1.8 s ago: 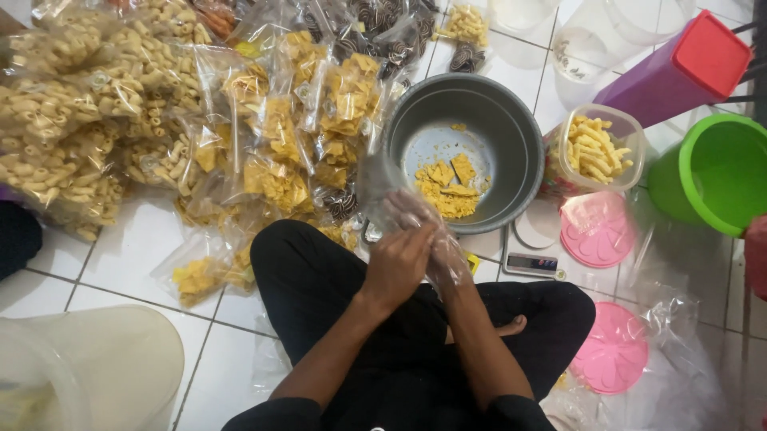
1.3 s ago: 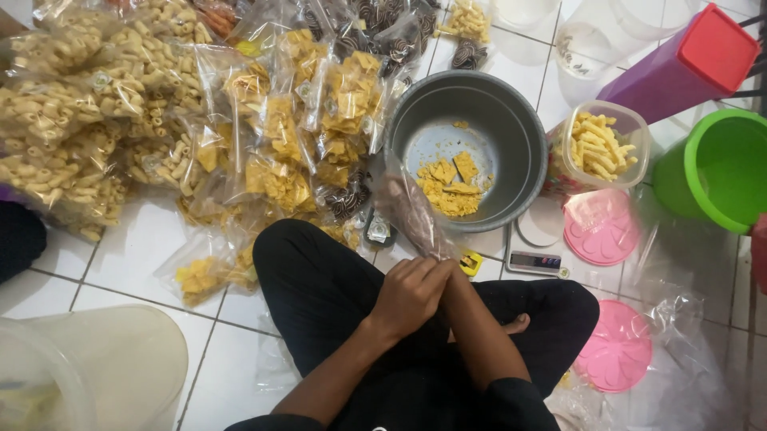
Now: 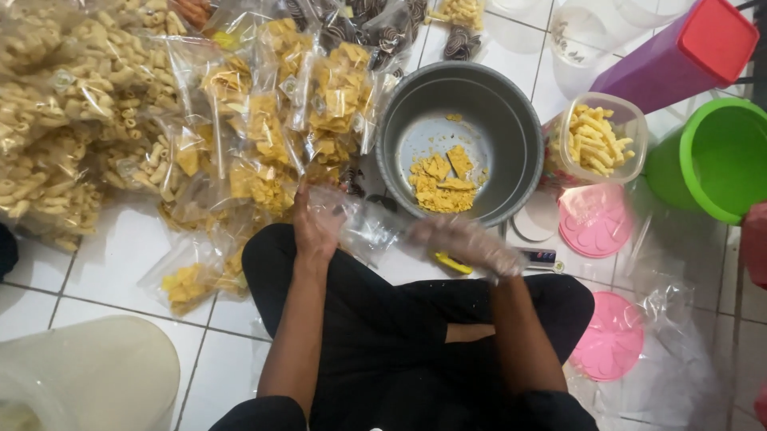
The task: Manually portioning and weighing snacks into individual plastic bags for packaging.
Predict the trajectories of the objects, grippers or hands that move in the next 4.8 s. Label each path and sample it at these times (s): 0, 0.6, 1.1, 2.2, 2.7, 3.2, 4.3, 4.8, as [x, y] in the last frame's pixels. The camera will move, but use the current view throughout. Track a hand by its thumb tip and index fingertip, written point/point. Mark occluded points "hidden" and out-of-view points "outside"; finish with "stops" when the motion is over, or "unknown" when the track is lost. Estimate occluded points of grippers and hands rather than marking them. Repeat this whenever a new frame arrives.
clear plastic snack bag: [360, 227] [358, 218] [362, 216] [363, 206] [361, 192] [360, 193] [346, 186] [346, 185]
portion of yellow chips: [442, 178] [435, 178] [423, 177] [428, 173] [451, 159] [393, 187] [337, 188] [340, 189]
right hand: [411, 228]/[410, 224] [433, 167]/[465, 146] [411, 179]/[438, 155] [430, 171]/[433, 155] [450, 165]/[446, 164] [393, 194]/[395, 177] [398, 158]/[380, 150] [437, 187]/[454, 182]

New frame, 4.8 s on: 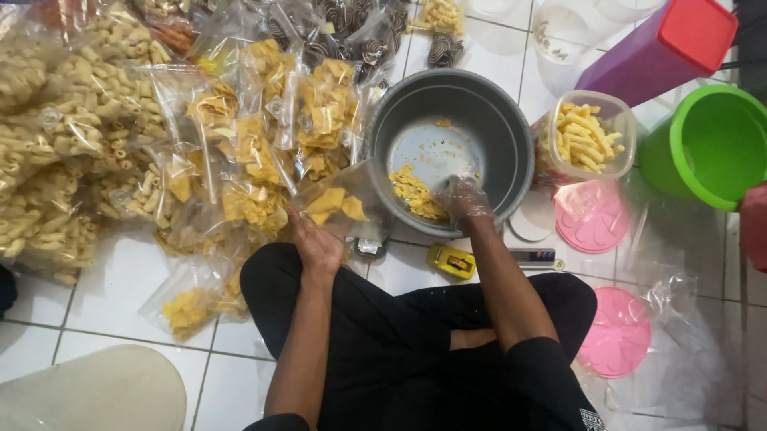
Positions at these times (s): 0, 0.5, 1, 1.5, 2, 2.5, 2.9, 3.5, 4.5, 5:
clear plastic snack bag: [340, 201] [345, 201] [345, 198] [358, 193] [372, 189] [379, 186] [382, 186] [389, 183] [415, 192] [416, 196]
portion of yellow chips: [334, 206] [340, 205] [341, 203] [350, 199] [360, 195] [373, 187] [379, 189] [382, 188] [412, 201] [409, 208]
left hand: [284, 209]/[312, 190] [289, 205]/[313, 190] [297, 201]/[318, 185] [315, 201]/[328, 186] [322, 206]/[333, 193] [331, 198]/[349, 181] [329, 198]/[348, 179] [339, 192]/[374, 166] [355, 191]/[388, 172] [363, 192]/[397, 181]
right hand: [432, 196]/[448, 190] [408, 210]/[407, 195] [422, 200]/[417, 189] [451, 165]/[454, 163] [412, 153]/[419, 149] [398, 155]/[395, 150] [394, 163]/[386, 155] [400, 188]/[386, 173] [436, 170]/[415, 113] [455, 161]/[417, 137]

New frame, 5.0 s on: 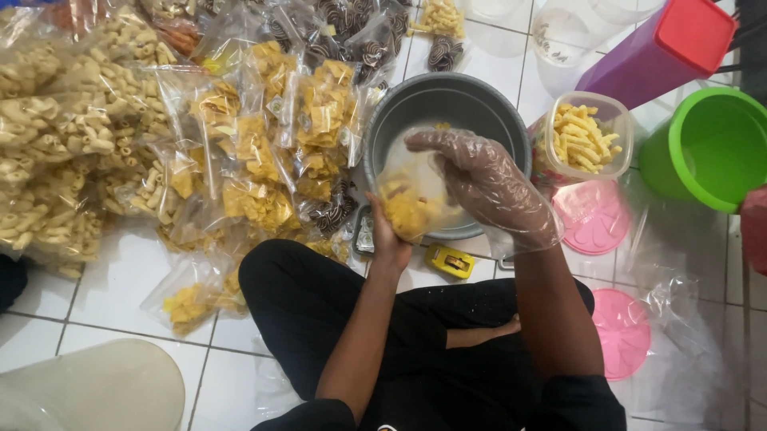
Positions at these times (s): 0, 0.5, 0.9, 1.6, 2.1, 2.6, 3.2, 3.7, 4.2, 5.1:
clear plastic snack bag: [413, 195] [404, 194] [383, 195] [375, 191] [374, 191] [375, 190] [371, 191] [375, 190] [379, 188] [387, 193]
portion of yellow chips: [406, 207] [394, 200] [365, 210] [360, 208] [360, 206] [361, 207] [356, 207] [362, 207] [364, 208] [371, 211]
left hand: [361, 192]/[395, 181] [351, 186]/[386, 176] [329, 191]/[358, 181] [326, 197]/[350, 182] [330, 197]/[351, 182] [330, 198]/[347, 182] [326, 199]/[345, 183] [332, 198]/[348, 183] [342, 198]/[350, 185] [352, 201]/[354, 189]
right hand: [444, 157]/[406, 134] [419, 204]/[408, 183] [444, 168]/[446, 157] [396, 174]/[402, 177] [415, 218]/[421, 220] [399, 207]/[399, 195] [411, 158]/[411, 152] [395, 203]/[395, 193] [403, 201]/[397, 184] [428, 137]/[432, 130]

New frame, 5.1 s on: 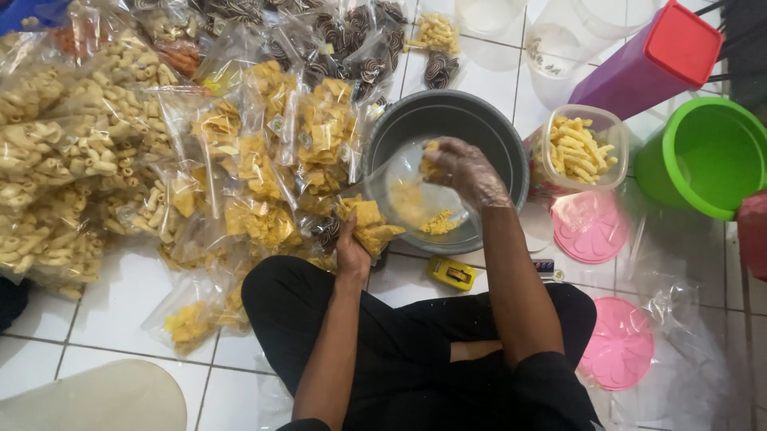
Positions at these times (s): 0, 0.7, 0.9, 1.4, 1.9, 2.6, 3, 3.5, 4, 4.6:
clear plastic snack bag: [386, 206] [384, 207] [391, 196] [426, 179] [441, 180] [449, 206] [446, 215] [499, 195] [599, 208] [552, 212]
portion of yellow chips: [370, 224] [377, 214] [381, 207] [419, 193] [438, 198] [446, 214] [442, 220] [496, 199] [594, 218] [544, 222]
left hand: [352, 215]/[353, 203] [341, 208]/[362, 192] [335, 198]/[362, 180] [368, 178]/[381, 167] [445, 161]/[451, 156] [421, 184]/[436, 178] [423, 195]/[419, 197] [466, 179]/[462, 179] [574, 200]/[574, 191] [549, 199]/[547, 196]
right hand: [426, 152]/[429, 144] [390, 174]/[385, 169] [406, 192]/[397, 178] [452, 169]/[458, 184] [460, 182]/[449, 191] [482, 218]/[474, 217] [484, 209]/[487, 216] [539, 197]/[539, 204] [640, 206]/[631, 187] [595, 201]/[573, 186]

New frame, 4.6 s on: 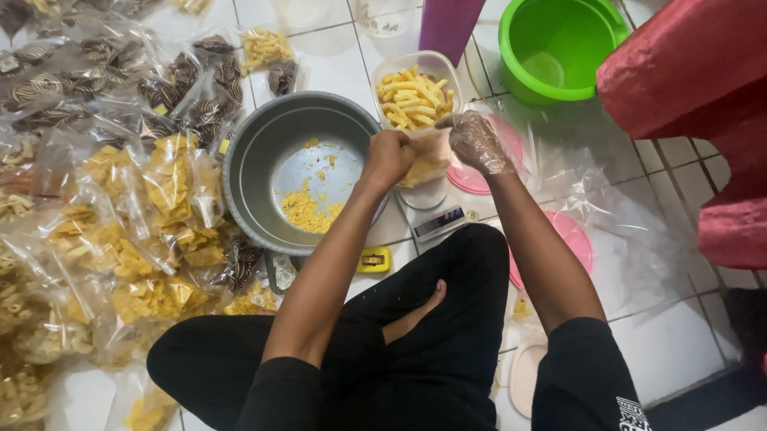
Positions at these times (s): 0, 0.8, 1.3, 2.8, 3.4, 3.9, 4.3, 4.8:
clear plastic snack bag: [424, 159] [426, 158] [430, 161] [314, 294] [318, 291] [316, 301] [327, 295] [331, 293]
portion of yellow chips: [422, 171] [428, 164] [430, 168] [313, 297] [317, 297] [313, 304] [325, 301] [330, 298]
left hand: [409, 150]/[411, 147] [416, 147]/[415, 143] [409, 157]/[414, 153] [296, 307]/[298, 306] [292, 290]/[291, 279] [294, 291]/[296, 281] [306, 299]/[308, 289] [311, 292]/[313, 294]
right hand: [458, 130]/[436, 125] [447, 137]/[438, 135] [457, 148]/[453, 143] [341, 293]/[344, 285] [334, 274]/[336, 268] [340, 301]/[330, 284] [344, 292]/[345, 286] [347, 278]/[345, 275]

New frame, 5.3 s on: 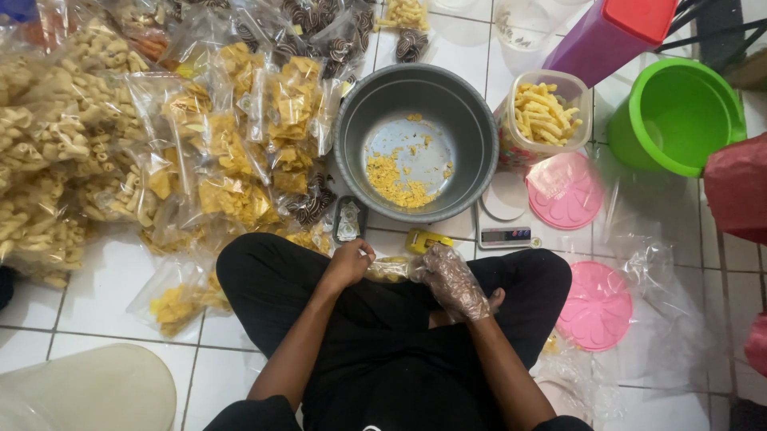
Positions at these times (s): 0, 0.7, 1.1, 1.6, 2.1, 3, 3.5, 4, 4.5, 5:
left hand: [373, 258]/[373, 255] [373, 270]/[366, 272] [373, 261]/[363, 272] [368, 257]/[357, 266] [370, 254]/[358, 264] [362, 254]/[356, 243] [379, 260]/[376, 261] [383, 261]/[386, 242] [384, 266]/[385, 260] [382, 265]/[378, 263]
right hand: [414, 279]/[417, 266] [418, 272]/[420, 270] [423, 263]/[425, 269] [418, 257]/[421, 261] [412, 264]/[417, 264] [418, 261]/[421, 264] [418, 258]/[419, 256] [414, 266]/[410, 250] [410, 265]/[411, 246] [414, 251]/[415, 249]

